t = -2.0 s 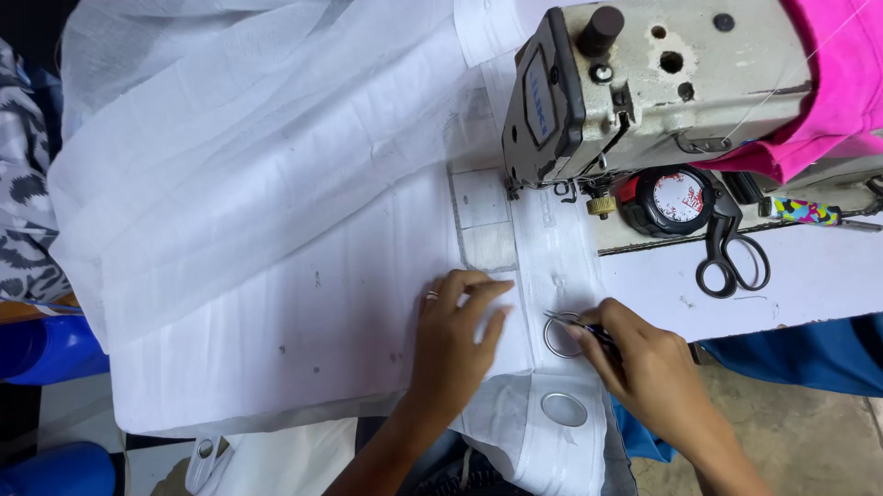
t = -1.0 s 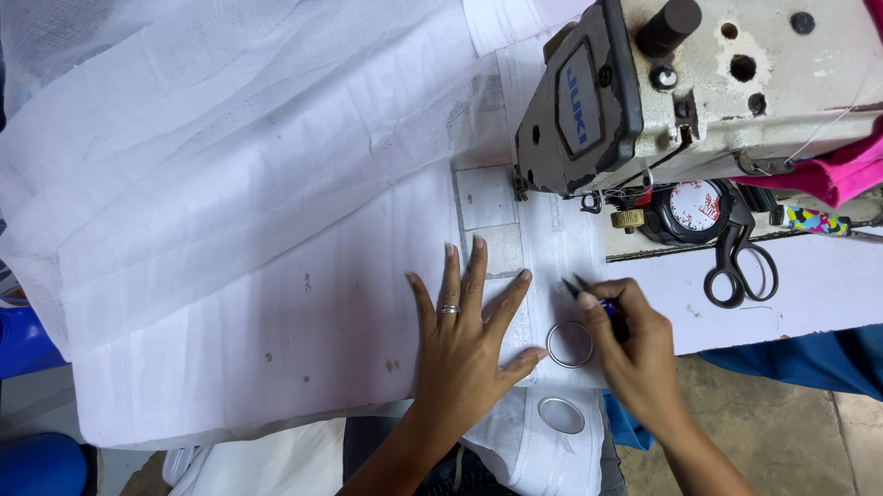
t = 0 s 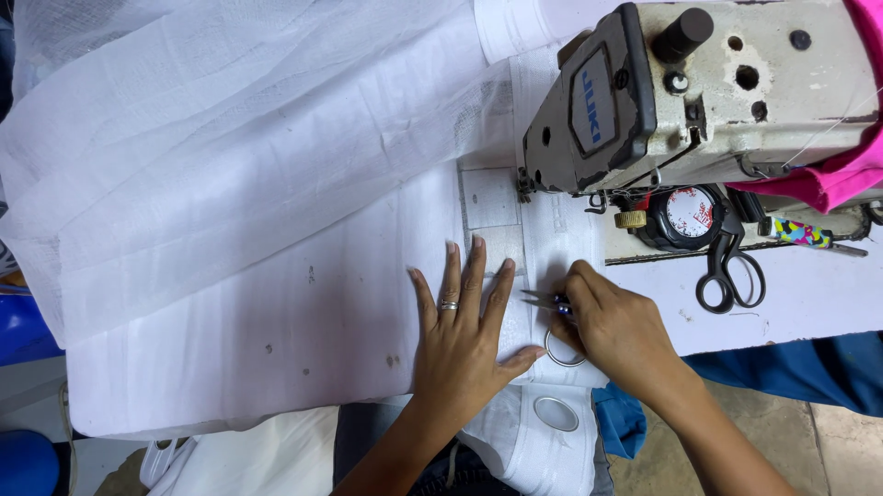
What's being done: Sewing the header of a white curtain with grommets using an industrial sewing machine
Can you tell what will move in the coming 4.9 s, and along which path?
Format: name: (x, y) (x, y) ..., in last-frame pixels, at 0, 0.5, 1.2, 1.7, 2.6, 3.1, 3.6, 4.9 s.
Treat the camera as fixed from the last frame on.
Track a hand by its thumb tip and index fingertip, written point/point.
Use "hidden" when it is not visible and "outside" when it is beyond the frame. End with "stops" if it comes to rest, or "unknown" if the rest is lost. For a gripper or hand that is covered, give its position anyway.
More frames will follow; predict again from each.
white sheer curtain with grommets: (310, 220) (310, 220) (310, 220) (310, 220) (328, 222) (334, 248) (325, 267) (314, 198)
blue-handled thread snips: (555, 303) (560, 291) (648, 280) (643, 278) (654, 287) (654, 287) (654, 287) (678, 278)
left hand: (549, 351)/(513, 259) (550, 351)/(510, 260) (548, 362)/(539, 284) (521, 367)/(525, 348) (501, 392)/(505, 349) outside (498, 488)/(497, 467) (487, 264)/(522, 265)
right hand: (555, 312)/(577, 304) (537, 307)/(549, 288) (639, 265)/(613, 262) (637, 294)/(665, 266) (591, 420)/(581, 427) (645, 442)/(643, 483) outside (672, 283)/(679, 278)

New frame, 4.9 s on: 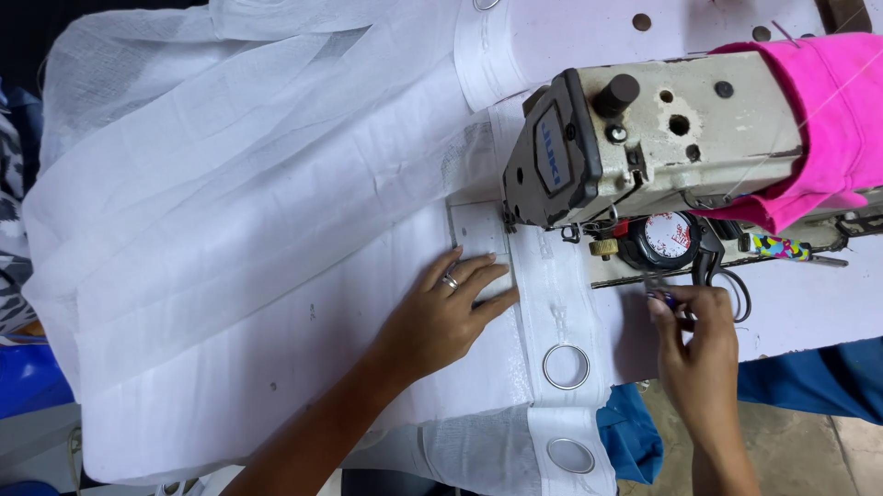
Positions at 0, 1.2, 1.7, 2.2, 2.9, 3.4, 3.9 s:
white sheer curtain with grommets: (315, 241) (318, 238) (320, 242) (314, 238) (309, 239) (306, 230) (291, 252)
blue-handled thread snips: (664, 298) (540, 372) (641, 294) (650, 308) stops
left hand: (479, 294)/(511, 294) (479, 295)/(492, 240) (364, 359)/(309, 319) (183, 318)/(151, 297) (505, 152)/(479, 85) (500, 83)/(486, 108) (507, 83)/(492, 107)
right hand: (658, 303)/(664, 298) (554, 362)/(542, 327) (624, 316)/(651, 287) (497, 333)/(546, 258) (486, 328)/(548, 257) (495, 338)/(530, 270) (504, 363)/(520, 293)

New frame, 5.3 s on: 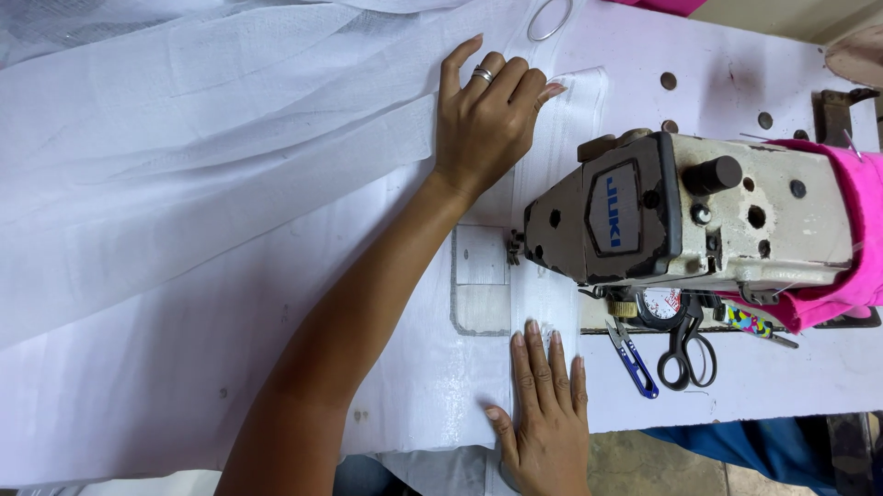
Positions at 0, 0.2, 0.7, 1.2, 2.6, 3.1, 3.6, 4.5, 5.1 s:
white sheer curtain with grommets: (290, 234) (293, 234) (300, 219) (303, 209) (299, 238) (297, 233) (297, 250) (308, 224) (308, 224)
blue-handled thread snips: (632, 360) (632, 360) (632, 360) (632, 360) (632, 360) (632, 360) (632, 360) (540, 379) (535, 371)
left hand: (559, 75)/(528, 95) (561, 68)/(532, 86) (565, 34)/(529, 54) outside/(520, 21) (205, 387)/(94, 334) (154, 348)/(109, 274) (537, 407)/(545, 369) (514, 420)/(522, 400) (516, 421)/(519, 404)
right hand: (490, 407)/(518, 338) (489, 405)/(520, 333) (485, 380)/(517, 311) (482, 360)/(517, 294) unknown

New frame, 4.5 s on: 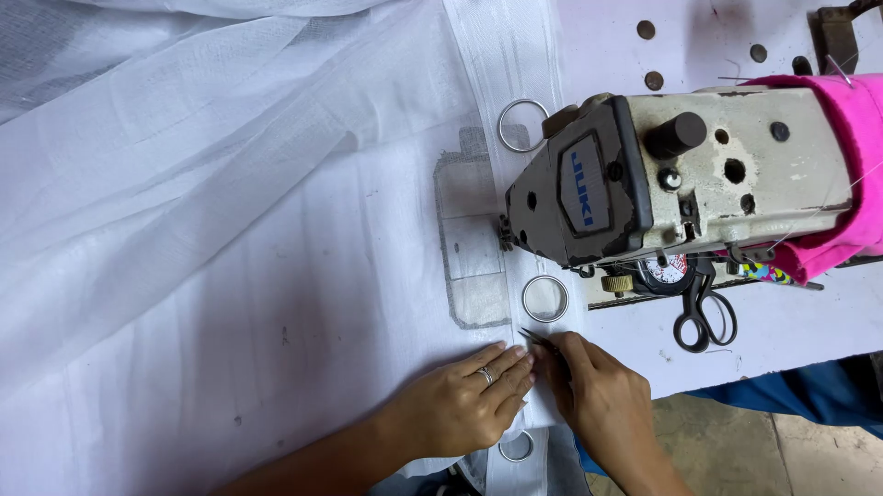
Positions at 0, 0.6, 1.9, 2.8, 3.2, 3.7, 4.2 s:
blue-handled thread snips: (549, 353) (543, 346) (547, 340) (551, 341) (549, 332) stops
right hand: (543, 355)/(551, 349) (541, 345)/(548, 342) (541, 339)/(551, 337) (538, 344)/(549, 334) (537, 330)/(550, 326) (540, 335)/(548, 322) (537, 334)/(551, 331)

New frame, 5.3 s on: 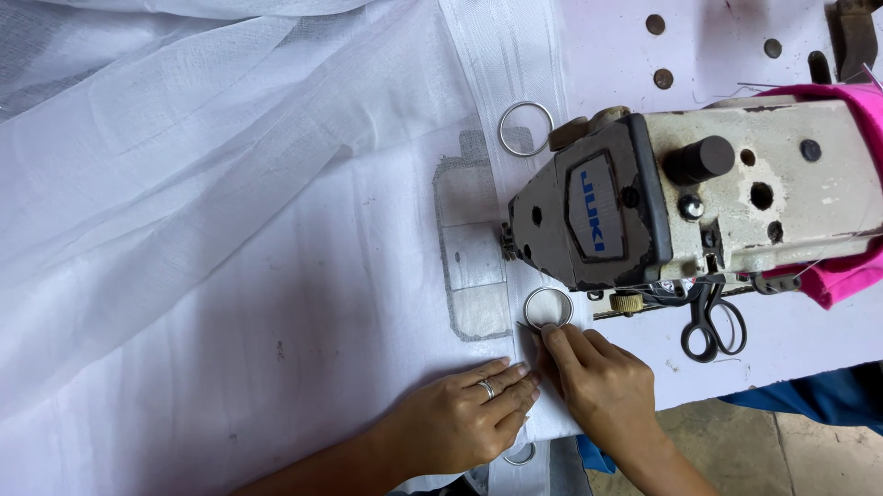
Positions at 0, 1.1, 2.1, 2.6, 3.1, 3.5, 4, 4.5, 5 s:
blue-handled thread snips: (544, 342) (545, 336) (556, 324) (557, 324) (553, 322) (564, 336) (547, 336) stops
left hand: (526, 415)/(535, 392) (511, 376)/(516, 356) (513, 369)/(516, 361) (522, 326)/(507, 321) (491, 320)/(513, 324) (529, 383)/(534, 357) (519, 372)/(521, 364) (522, 375)/(509, 378) (520, 375)/(518, 370)
right hand: (547, 340)/(554, 339) (529, 337)/(541, 329) (536, 324)/(545, 320) (542, 321)/(557, 321) (540, 321)/(557, 324) (548, 333)/(564, 336) (542, 334)/(551, 333) (536, 337)/(548, 329) (531, 338)/(550, 336)

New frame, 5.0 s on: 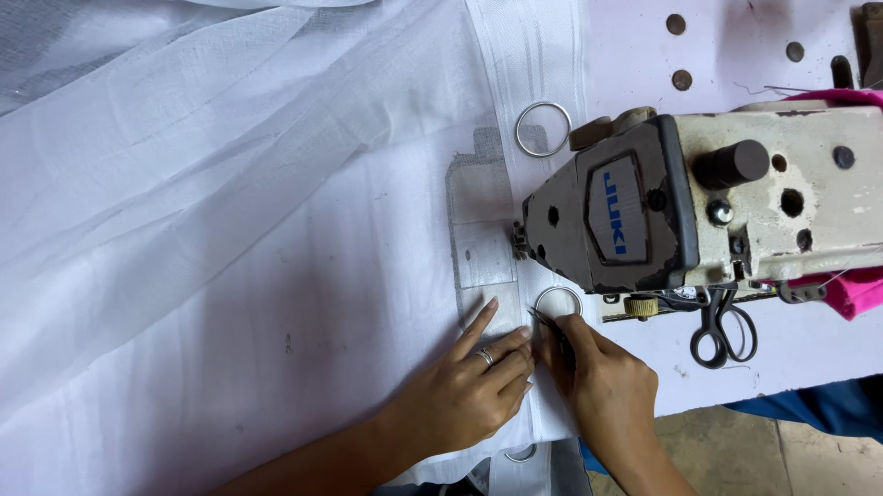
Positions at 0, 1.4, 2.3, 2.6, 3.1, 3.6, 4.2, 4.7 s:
blue-handled thread snips: (556, 333) (588, 317) (581, 321) (581, 320) (577, 319) (574, 328) (559, 326) (556, 324)
left hand: (532, 374)/(530, 369) (519, 334)/(514, 329) (520, 299)/(519, 306) (532, 311)/(526, 305) (502, 327)/(525, 334) (542, 386)/(537, 345) (529, 367)/(525, 341) (528, 363)/(526, 342)
right hand: (542, 338)/(561, 336) (570, 313)/(575, 320) (566, 319)/(577, 315) (564, 319)/(576, 316) (563, 318)/(574, 314) (556, 323)/(564, 315) stops

